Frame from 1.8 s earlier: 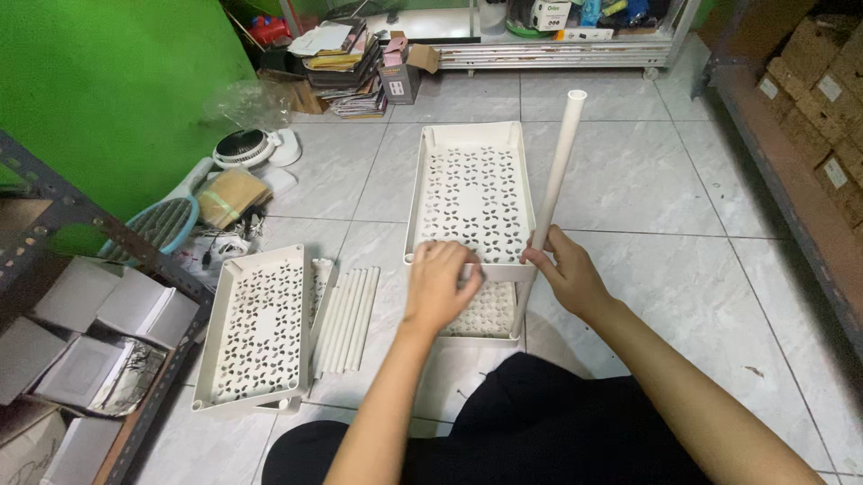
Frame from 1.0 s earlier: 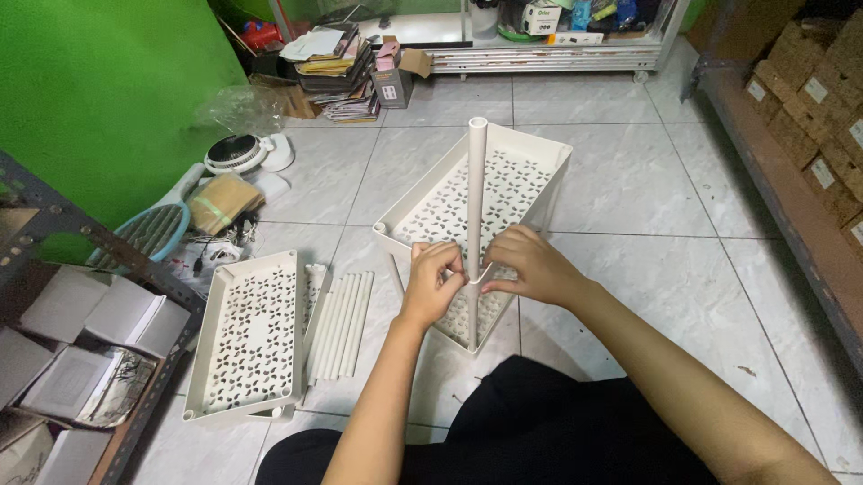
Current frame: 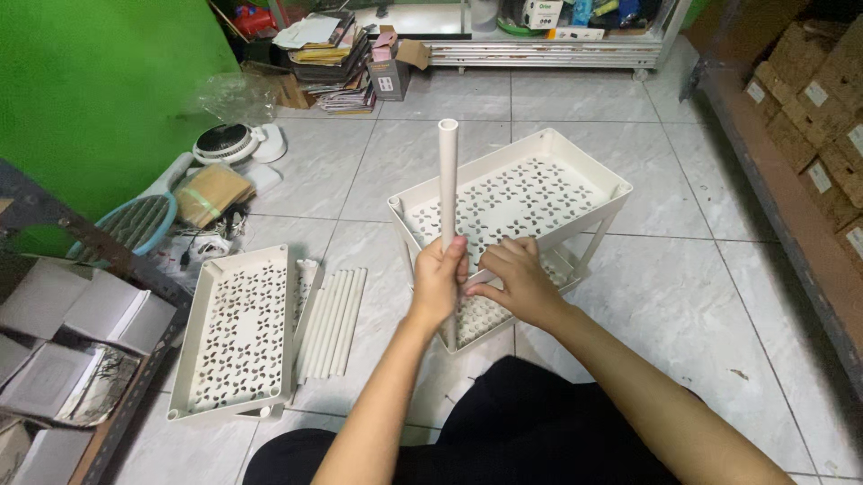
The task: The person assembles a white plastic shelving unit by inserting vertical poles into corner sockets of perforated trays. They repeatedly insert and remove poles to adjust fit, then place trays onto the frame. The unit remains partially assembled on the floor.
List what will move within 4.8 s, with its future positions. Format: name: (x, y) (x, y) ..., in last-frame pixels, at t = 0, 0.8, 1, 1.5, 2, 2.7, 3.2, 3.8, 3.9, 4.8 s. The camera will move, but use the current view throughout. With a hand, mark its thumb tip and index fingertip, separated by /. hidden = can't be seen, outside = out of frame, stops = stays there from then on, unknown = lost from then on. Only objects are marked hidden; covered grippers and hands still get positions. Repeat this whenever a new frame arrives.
white plastic pole: (449, 202) (440, 210) (430, 205) (427, 207) (434, 208) stops
left hand: (459, 236)/(461, 264) (448, 230)/(456, 257) (419, 221)/(438, 256) (412, 204)/(428, 259) (413, 226)/(445, 257) (417, 226)/(449, 254) (446, 233)/(446, 260) (448, 245)/(448, 257) (445, 257)/(447, 249) (451, 250)/(445, 252)

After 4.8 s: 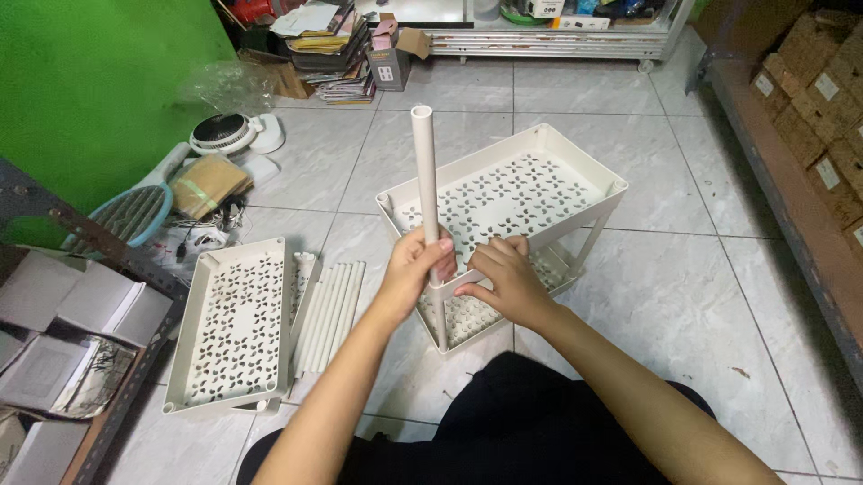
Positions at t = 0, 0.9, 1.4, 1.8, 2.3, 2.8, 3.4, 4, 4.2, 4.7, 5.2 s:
white plastic pole: (429, 195) (414, 183) (423, 171) (384, 180) (340, 277) (350, 307) (348, 316) stops
left hand: (450, 245)/(443, 247) (415, 227)/(442, 219) (422, 212)/(445, 200) (395, 214)/(413, 202) (348, 291)/(343, 287) (355, 329)/(346, 326) (364, 341)/(347, 319) (365, 344)/(338, 320) (367, 348)/(336, 317) (381, 306)/(344, 272) (441, 286)/(439, 249)
right hand: (454, 297)/(474, 274) (455, 296)/(471, 270) (461, 294)/(480, 269) (466, 283)/(467, 262) (373, 311)/(365, 281) (377, 336)/(376, 309) (363, 336)/(357, 309) (360, 336)/(354, 307) (359, 332)/(352, 300) (365, 304)/(354, 251) (446, 285)/(446, 252)

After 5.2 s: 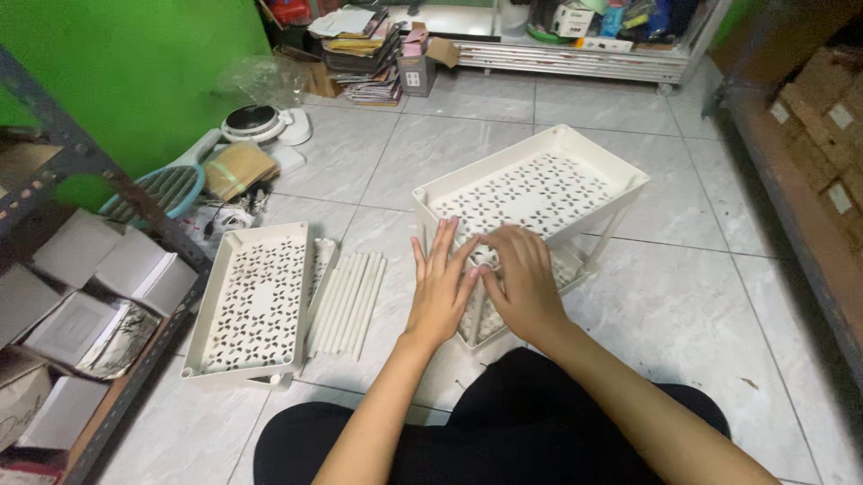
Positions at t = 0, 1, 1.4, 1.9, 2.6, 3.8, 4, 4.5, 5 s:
white two-tier plastic shelf unit: (529, 209) (523, 211) (508, 206) (505, 205) (507, 205) (522, 210) (518, 211) (513, 213) (508, 215)
left hand: (475, 270)/(475, 235) (519, 233)/(509, 216) (506, 212)/(496, 199) (497, 215)/(487, 204) (492, 220)/(481, 210) (456, 261)/(449, 247) (470, 267)/(459, 251) (481, 256)/(476, 244) (474, 245)/(470, 230)
right hand: (481, 268)/(483, 236) (510, 261)/(546, 216) (501, 245)/(489, 245) (503, 235)/(492, 247) (500, 240)/(497, 266) (486, 263)/(501, 243) (485, 264)/(498, 242) (512, 243)/(520, 230) (536, 238)/(546, 227)

